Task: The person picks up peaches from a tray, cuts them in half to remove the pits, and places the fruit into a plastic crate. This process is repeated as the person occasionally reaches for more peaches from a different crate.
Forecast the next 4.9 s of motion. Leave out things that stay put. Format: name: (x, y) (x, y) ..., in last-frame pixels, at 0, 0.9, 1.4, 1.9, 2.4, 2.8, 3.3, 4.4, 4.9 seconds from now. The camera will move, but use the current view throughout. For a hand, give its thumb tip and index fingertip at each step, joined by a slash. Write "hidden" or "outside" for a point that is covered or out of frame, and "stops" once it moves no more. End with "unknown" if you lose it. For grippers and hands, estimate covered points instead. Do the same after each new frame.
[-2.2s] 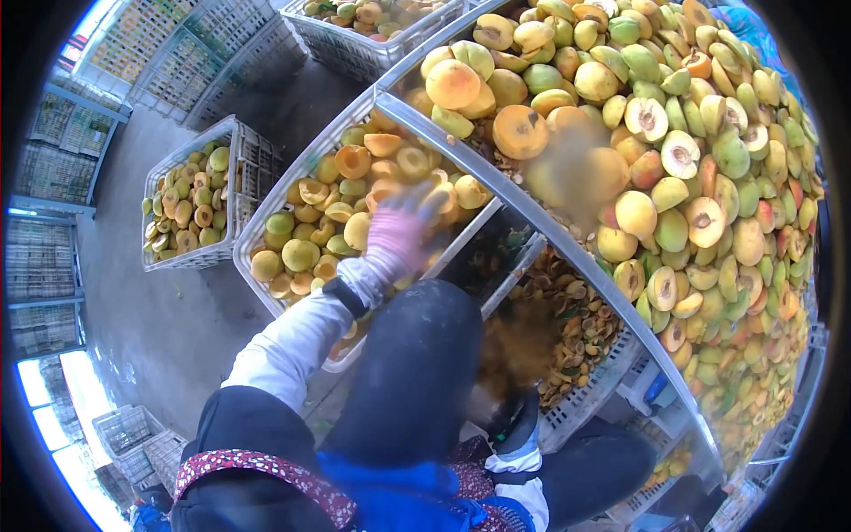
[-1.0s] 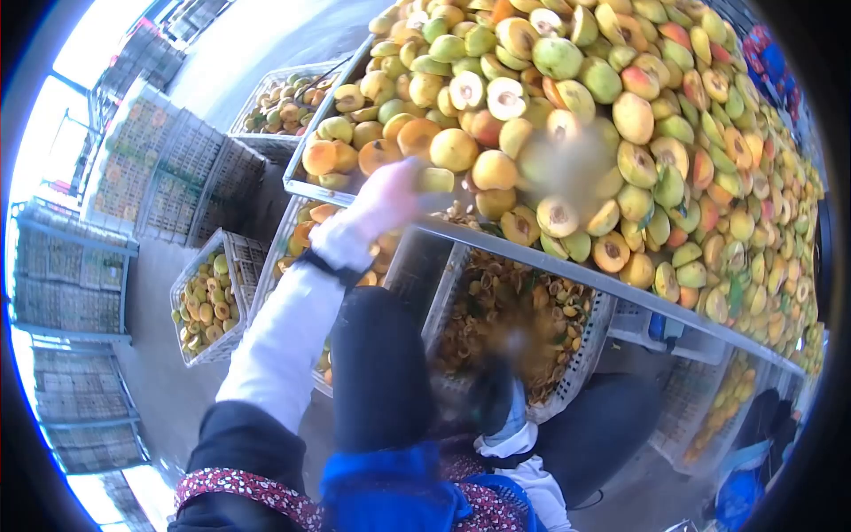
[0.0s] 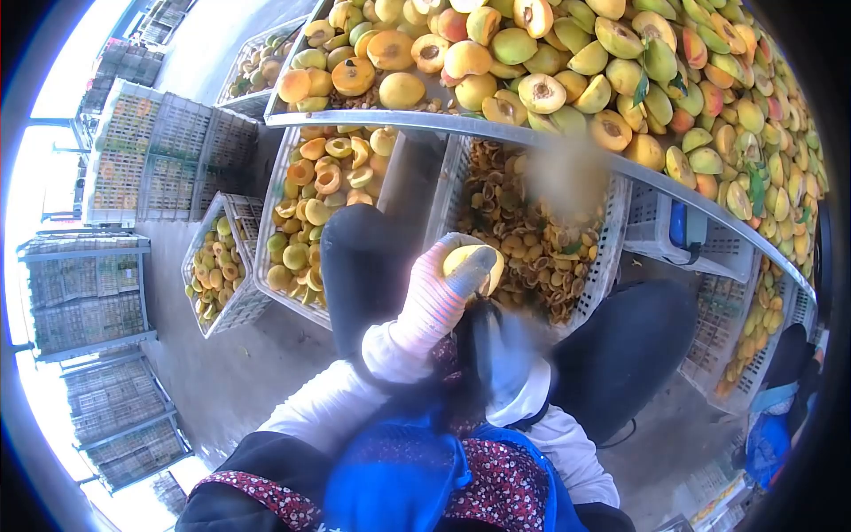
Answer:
white plastic crate of peach halves: (323, 213) (323, 213) (323, 213) (323, 213) (323, 213) (323, 213) (323, 213) (342, 212) (350, 210)
metal pitting knife: (480, 306) (477, 307) (478, 304) (479, 301) (474, 280) (470, 266) (466, 250) (468, 280) hidden
yellow-green peach half: (475, 269) (467, 273) (464, 273) (481, 273) (476, 274) (464, 261) (330, 145) hidden hidden
left hand: (489, 255)/(487, 253) (476, 256)/(475, 254) (477, 263)/(471, 251) (492, 262)/(496, 258) (477, 263)/(485, 262) (428, 225)/(455, 238) (334, 138)/(319, 134) (291, 290)/(301, 292) (299, 287)/(315, 291)
right hand: (468, 324)/(480, 301) (465, 326)/(472, 305) (465, 312)/(478, 291) (480, 308)/(463, 333) (474, 294)/(461, 329) (489, 281)/(464, 314) (481, 257)/(452, 275) (468, 282)/(462, 306) (475, 297)/(469, 313)

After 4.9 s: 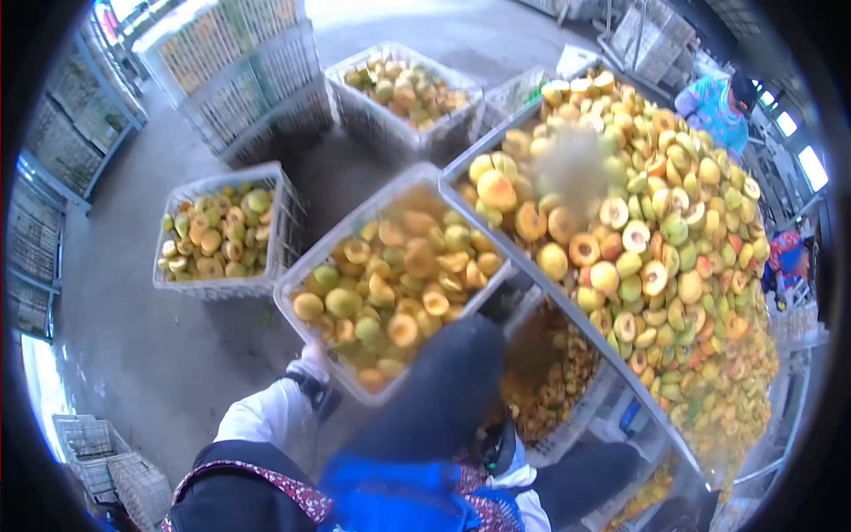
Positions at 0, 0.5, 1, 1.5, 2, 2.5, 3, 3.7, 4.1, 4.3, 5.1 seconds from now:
metal pitting knife: hidden hidden hidden hidden hidden hidden hidden hidden hidden (615, 428) (566, 441)
orange peach half: hidden hidden hidden hidden hidden hidden hidden (710, 300) (693, 305) (653, 400) (591, 426)
left hand: (317, 327)/(328, 338) (327, 318)/(334, 328) (433, 276)/(422, 255) (477, 249)/(468, 250) (469, 278)/(459, 273) (559, 283)/(552, 274) (572, 427)/(566, 419) (691, 352)/(697, 321) (686, 301)/(689, 277) (645, 404)/(650, 368) (594, 419)/(584, 409)
right hand: (508, 425)/(492, 433) (507, 423)/(491, 427) (492, 427)/(485, 420) (504, 416)/(494, 416) (505, 415)/(493, 416) (528, 420)/(511, 421) (546, 434)/(527, 439) (574, 437)/(563, 431) (582, 436)/(571, 433) (607, 437)/(601, 430) (562, 447)/(566, 441)

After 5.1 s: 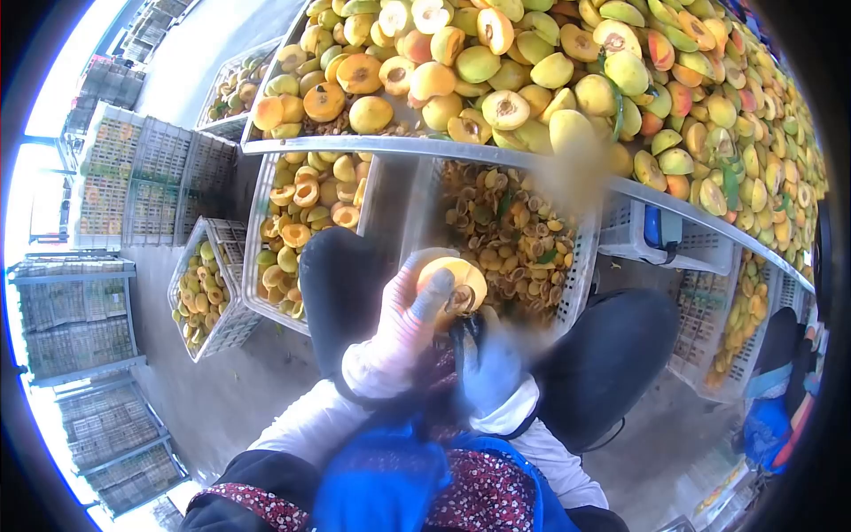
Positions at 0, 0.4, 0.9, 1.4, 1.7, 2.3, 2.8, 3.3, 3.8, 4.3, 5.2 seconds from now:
metal pitting knife: (469, 317) (472, 317) (471, 317) (469, 310) (468, 317) (470, 320) (437, 311) (445, 317) (466, 297) (469, 290) (474, 276)
orange peach half: (452, 286) (461, 286) (458, 283) (464, 279) (462, 288) (475, 293) (417, 273) (449, 288) (400, 260) hidden hidden
left hand: (450, 273)/(458, 260) (468, 275)/(465, 259) (468, 287)/(453, 258) (482, 277)/(478, 265) (481, 286)/(475, 272) (473, 271)/(488, 269) (400, 259)/(413, 243) (428, 270)/(443, 262) (387, 248)/(394, 232) (320, 186)/(310, 161) (311, 145)/(303, 149)
right hand: (460, 328)/(475, 316) (463, 330)/(471, 314) (457, 333)/(467, 310) (463, 328)/(453, 335) (475, 322)/(453, 349) (483, 317)/(468, 351) (447, 328)/(431, 343) (445, 352)/(439, 341) (473, 322)/(452, 347) (465, 298)/(457, 317) (461, 289)/(453, 298)

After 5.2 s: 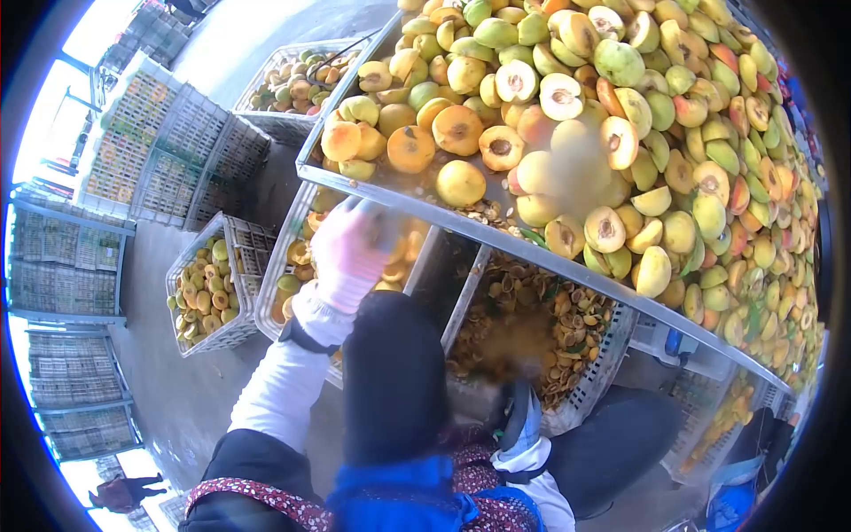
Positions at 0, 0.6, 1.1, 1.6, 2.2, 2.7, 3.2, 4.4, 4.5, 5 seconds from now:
metal pitting knife: (527, 375) (555, 384) (530, 417) (518, 420) (517, 429) (553, 388) (547, 374) (519, 364) (533, 371) (514, 380)
yellow peach half: (460, 184) (540, 330) (527, 393) (517, 395) (519, 399) (499, 388) (462, 382) hidden hidden hidden
left hand: (403, 213)/(389, 211) (562, 343)/(557, 290) (541, 393)/(542, 370) (535, 392)/(533, 387) (538, 399)/(541, 385) (503, 375)/(514, 373) (460, 374)/(463, 359) (422, 216)/(420, 208) (411, 225)/(402, 208) (561, 193)/(547, 154)
right hand: (513, 386)/(502, 390) (544, 411)/(531, 400) (522, 431)/(526, 411) (504, 442)/(508, 428) (529, 426)/(512, 456) (538, 406)/(521, 410) (513, 396)/(520, 391) (510, 372)/(506, 375) (516, 385)/(503, 386) (503, 392)/(499, 395)

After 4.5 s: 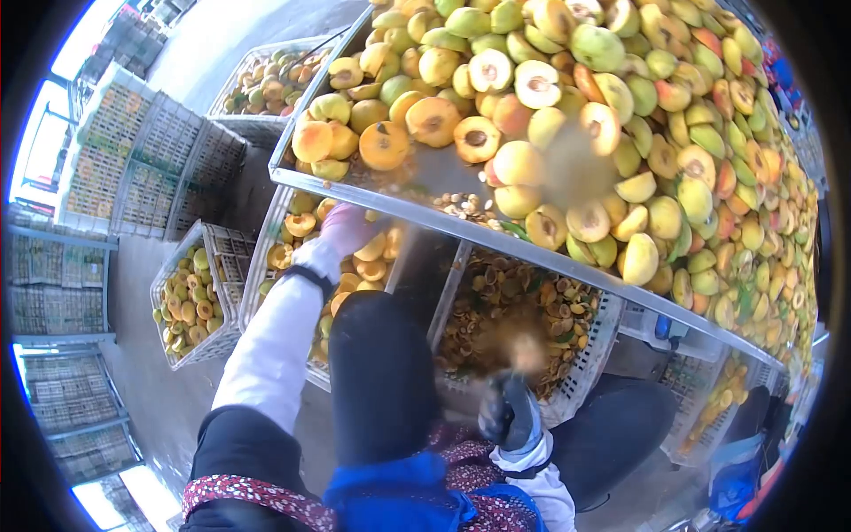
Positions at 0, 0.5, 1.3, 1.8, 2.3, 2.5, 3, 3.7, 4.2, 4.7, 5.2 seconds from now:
metal pitting knife: (521, 366) (503, 375) (514, 411) (513, 418) (515, 428) (538, 417) (492, 370) (489, 358) (502, 363) (505, 370) (515, 379)
blushed yellow peach half: (519, 165) (522, 160) (513, 383) (509, 389) (519, 393) (482, 381) (295, 220) hidden hidden hidden hidden
large orange peach half: (432, 121) (432, 121) (432, 121) (432, 121) (432, 121) (432, 121) (432, 121) (432, 121) (432, 121) (432, 165) (512, 348)
left hand: (388, 223)/(378, 206) (541, 184)/(525, 144) (516, 381)/(523, 369) (507, 391)/(516, 376) (514, 382)/(522, 392) (461, 365)/(481, 374) (296, 222)/(282, 213) (312, 203)/(298, 191) (401, 142)/(376, 116) (455, 166)/(430, 136) (523, 350)/(514, 314)
right hand: (505, 381)/(492, 382) (492, 388)/(488, 392) (507, 424)/(514, 403) (504, 433)/(510, 406) (523, 424)/(509, 459) (546, 417)/(525, 442) (511, 369)/(485, 382) (493, 361)/(479, 378) (498, 377)/(481, 390) (502, 385)/(486, 392) (514, 400)/(515, 387)

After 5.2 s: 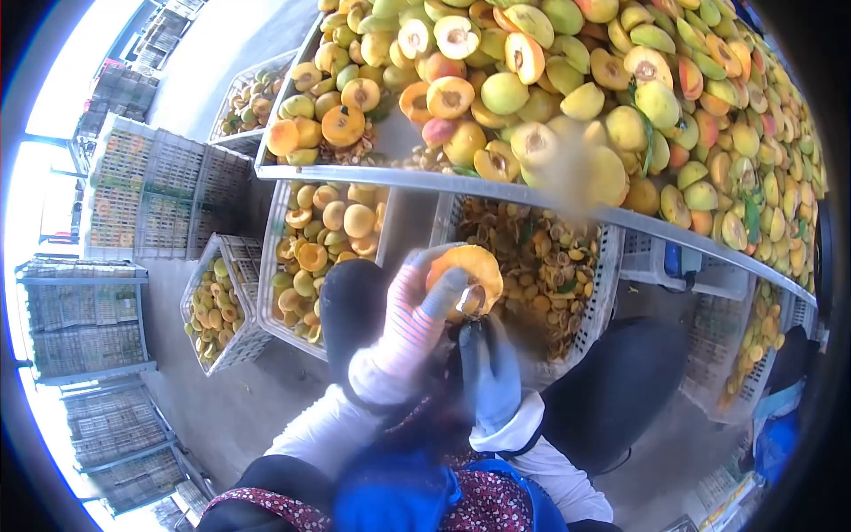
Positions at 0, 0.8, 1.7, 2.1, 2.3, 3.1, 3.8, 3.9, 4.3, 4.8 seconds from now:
metal pitting knife: (471, 311) (469, 345) (466, 316) hidden hidden hidden hidden hidden hidden hidden
large orange peach half: (465, 281) (460, 318) (301, 245) hidden hidden hidden hidden hidden hidden hidden
left hand: (461, 273)/(456, 243) (459, 308)/(464, 293) (298, 242)/(294, 238) (311, 167)/(307, 161) (322, 169)/(319, 166) (318, 180)/(313, 169) (314, 173)/(296, 159) (313, 172)/(299, 159) (310, 189)/(306, 169) (324, 186)/(312, 169)
right hand: (469, 333)/(474, 321) (470, 357)/(453, 373) (472, 315)/(462, 338) (484, 312)/(471, 330) (486, 313)/(472, 328) (481, 312)/(471, 322) (455, 302)/(456, 311) (452, 303)/(455, 310) (444, 310)/(450, 312) (445, 327)/(448, 316)

